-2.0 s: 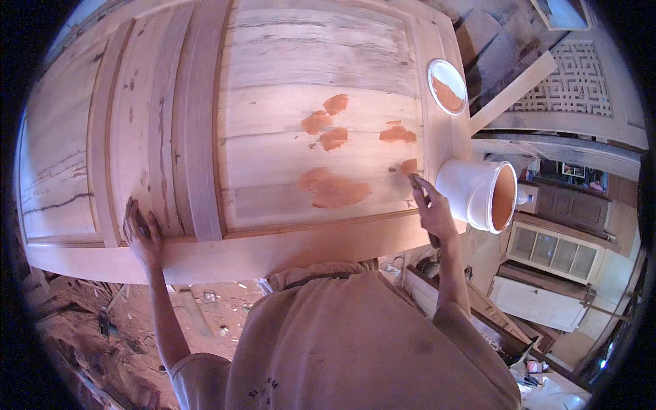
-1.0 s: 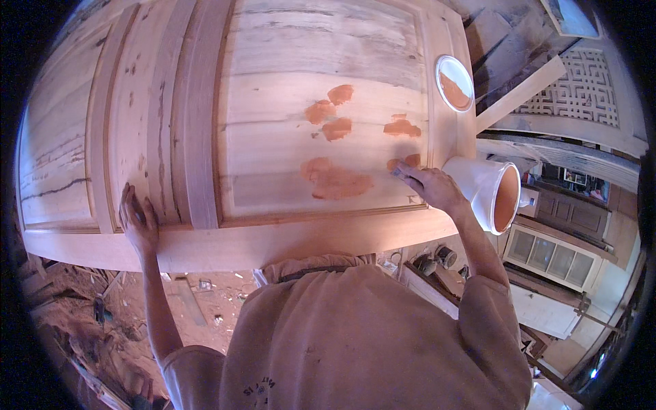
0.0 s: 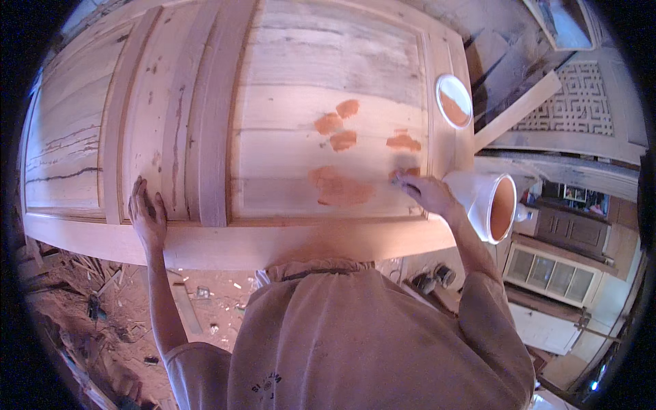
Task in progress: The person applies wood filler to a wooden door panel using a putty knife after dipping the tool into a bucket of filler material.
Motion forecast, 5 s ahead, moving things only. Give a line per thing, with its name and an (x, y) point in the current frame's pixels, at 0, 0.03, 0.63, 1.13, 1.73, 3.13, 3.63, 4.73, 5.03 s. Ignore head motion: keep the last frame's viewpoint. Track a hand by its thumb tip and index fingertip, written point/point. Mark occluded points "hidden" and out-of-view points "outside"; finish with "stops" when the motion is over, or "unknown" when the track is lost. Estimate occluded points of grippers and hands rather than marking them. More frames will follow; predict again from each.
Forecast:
metal putty knife: (410, 183) (413, 187) (410, 221) (371, 223) (367, 211) (340, 222) (349, 215) (285, 121) (307, 110)
left hand: (153, 194)/(143, 181) (152, 194)/(142, 181) (157, 193)/(145, 179) (157, 191)/(146, 176) (159, 194)/(146, 178) (160, 199)/(147, 181) (161, 198)/(147, 183) (163, 205)/(147, 188) (163, 205)/(147, 188)
right hand: (404, 188)/(399, 176) (407, 189)/(402, 178) (419, 207)/(407, 209) (372, 227)/(373, 223) (364, 210)/(369, 212) (331, 214)/(341, 200) (355, 197)/(350, 197) (288, 120)/(283, 102) (305, 111)/(297, 102)

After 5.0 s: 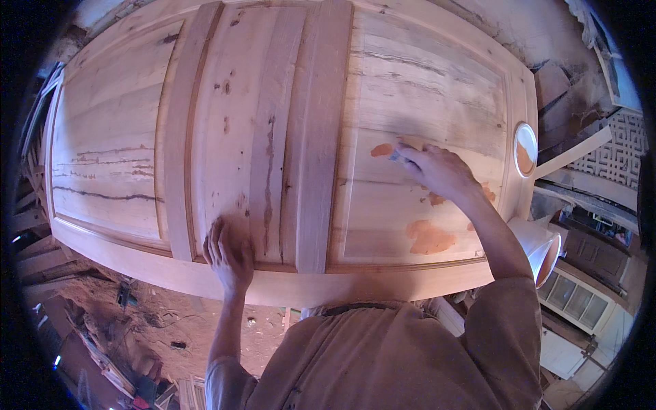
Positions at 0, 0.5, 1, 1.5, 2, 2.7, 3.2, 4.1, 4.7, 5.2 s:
metal putty knife: (410, 162) (411, 186) (419, 166) (443, 230) (405, 202) (417, 201) (422, 202) (439, 192) (431, 187) (435, 206)
right hand: (409, 164)/(399, 149) (404, 185)/(402, 162) (416, 175)/(407, 162) (453, 211)/(450, 199) (400, 204)/(412, 183) (415, 204)/(426, 186) (418, 205)/(430, 189) (437, 200)/(432, 183) (430, 192)/(436, 169) (432, 208)/(434, 186)

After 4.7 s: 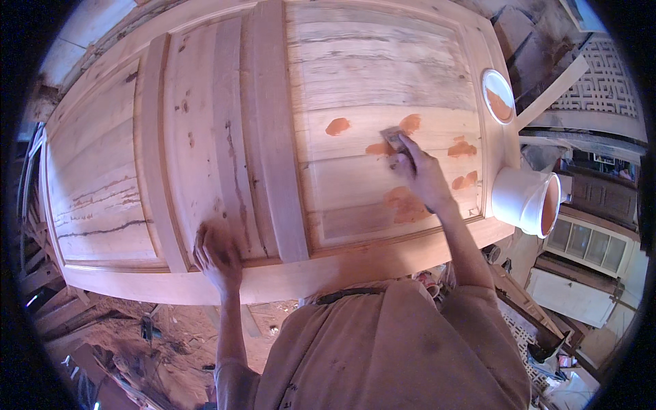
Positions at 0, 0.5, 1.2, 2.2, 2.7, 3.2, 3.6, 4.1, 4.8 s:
metal putty knife: (402, 152) (412, 170) (426, 150) (393, 162) (437, 178) (425, 150) (413, 153) (392, 147) (415, 188)
right hand: (402, 157)/(402, 133) (408, 173)/(405, 151) (421, 157)/(413, 139) (389, 166)/(394, 144) (435, 163)/(431, 163) (418, 153)/(418, 149) (406, 153)/(410, 154) (390, 137)/(401, 148) (413, 183)/(414, 161)

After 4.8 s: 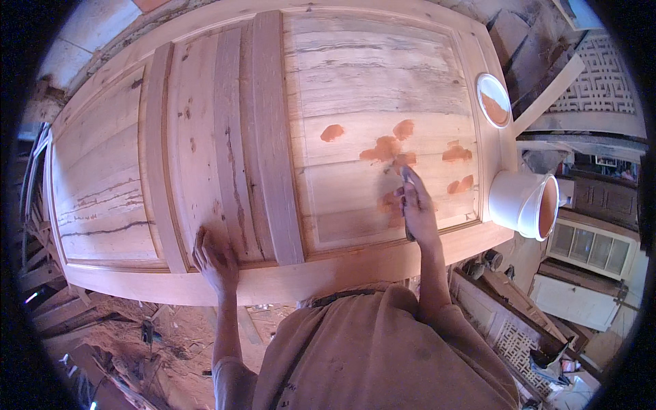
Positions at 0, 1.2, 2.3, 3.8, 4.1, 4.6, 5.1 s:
metal putty knife: (408, 193) (396, 170) (436, 155) (419, 265) (413, 266) (460, 273) (454, 256)
left hand: (223, 244)/(207, 231) (226, 243)/(206, 231) (225, 241)/(209, 230) (207, 232)/(195, 220) (208, 230)/(194, 219) (211, 228)/(196, 218) (213, 228)/(199, 217)
right hand: (406, 187)/(407, 166) (401, 175)/(394, 152) (440, 136)/(427, 141) (415, 263)/(420, 259) (410, 267)/(416, 264) (466, 271)/(458, 274) (454, 258)/(455, 256)

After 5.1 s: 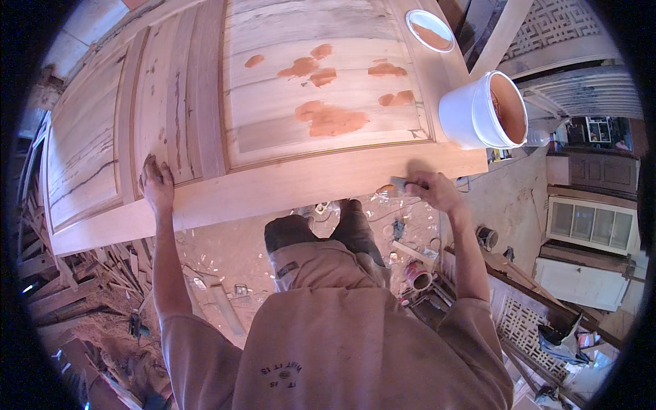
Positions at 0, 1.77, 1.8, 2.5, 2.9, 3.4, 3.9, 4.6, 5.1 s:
metal putty knife: (410, 186) (500, 120) (495, 116) (483, 102) (484, 100) (508, 114) (522, 129) (529, 133) (526, 135)
left hand: (162, 165)/(153, 157) (200, 162)/(178, 160) (201, 161)/(178, 159) (203, 162)/(182, 162) stops
right hand: (410, 187)/(413, 187) (513, 138)/(504, 119) (509, 133)/(499, 115) (493, 112)/(487, 107) (496, 108)/(490, 107) (526, 121)/(517, 119) (528, 137)/(524, 135) (535, 135)/(525, 124) (529, 142)/(524, 129)

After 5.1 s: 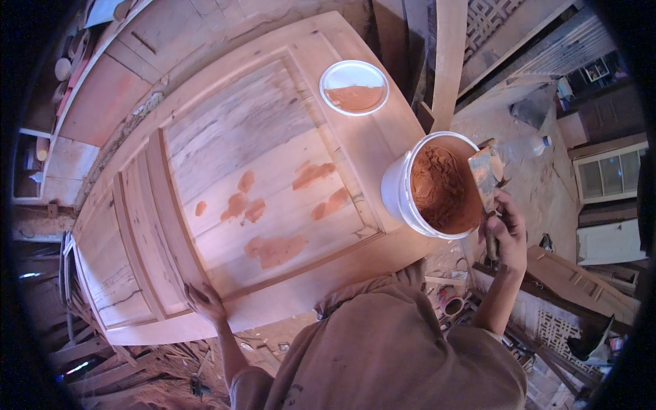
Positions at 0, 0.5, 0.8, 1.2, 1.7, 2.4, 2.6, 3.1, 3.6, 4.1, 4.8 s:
metal putty knife: (490, 203) (489, 192) (503, 193) (496, 193) (478, 203) (255, 279) (227, 257) (212, 217) (207, 214) (217, 208) (234, 194)
left hand: (203, 286)/(188, 285) (204, 285)/(189, 284) (206, 284)/(190, 283) (206, 283)/(191, 284) (209, 281)/(192, 282) (199, 300)/(183, 291) (186, 301)/(171, 291) (195, 307)/(180, 293) stops
right hand: (492, 217)/(489, 190) (496, 207)/(500, 186) (497, 212)/(507, 188) (504, 201)/(502, 200) (496, 186)/(484, 210) (266, 271)/(250, 264) (220, 243)/(226, 223) (207, 217)/(208, 202) (203, 214)/(206, 198) (217, 212)/(213, 198) (230, 195)/(230, 178)

